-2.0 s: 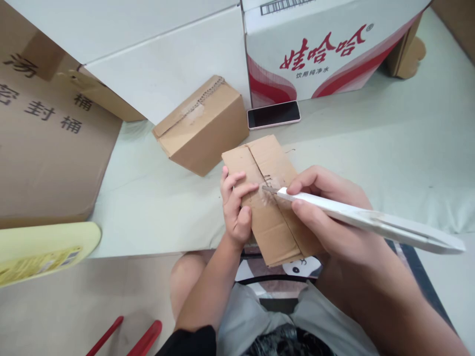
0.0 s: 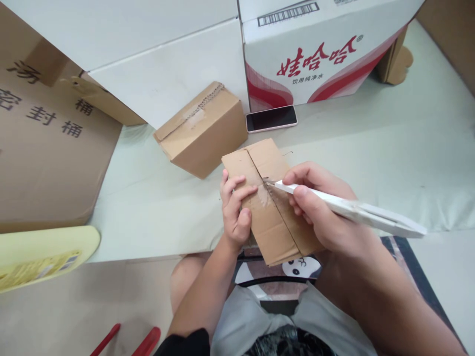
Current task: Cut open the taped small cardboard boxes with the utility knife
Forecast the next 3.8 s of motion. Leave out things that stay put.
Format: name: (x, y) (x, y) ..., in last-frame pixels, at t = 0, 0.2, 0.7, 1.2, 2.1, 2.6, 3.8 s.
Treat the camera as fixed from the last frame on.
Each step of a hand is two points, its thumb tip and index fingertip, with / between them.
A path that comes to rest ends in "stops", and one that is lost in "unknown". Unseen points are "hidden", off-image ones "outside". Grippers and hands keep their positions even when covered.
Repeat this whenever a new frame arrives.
white utility knife: (347, 208) (318, 217) (327, 202) (324, 204) (342, 201) (342, 205) (345, 204)
right hand: (285, 187)/(284, 190) (280, 208)/(269, 195) (277, 189)/(274, 189) (277, 190)/(271, 187) (287, 187)/(287, 195) (286, 192)/(286, 197) (287, 195)/(290, 199)

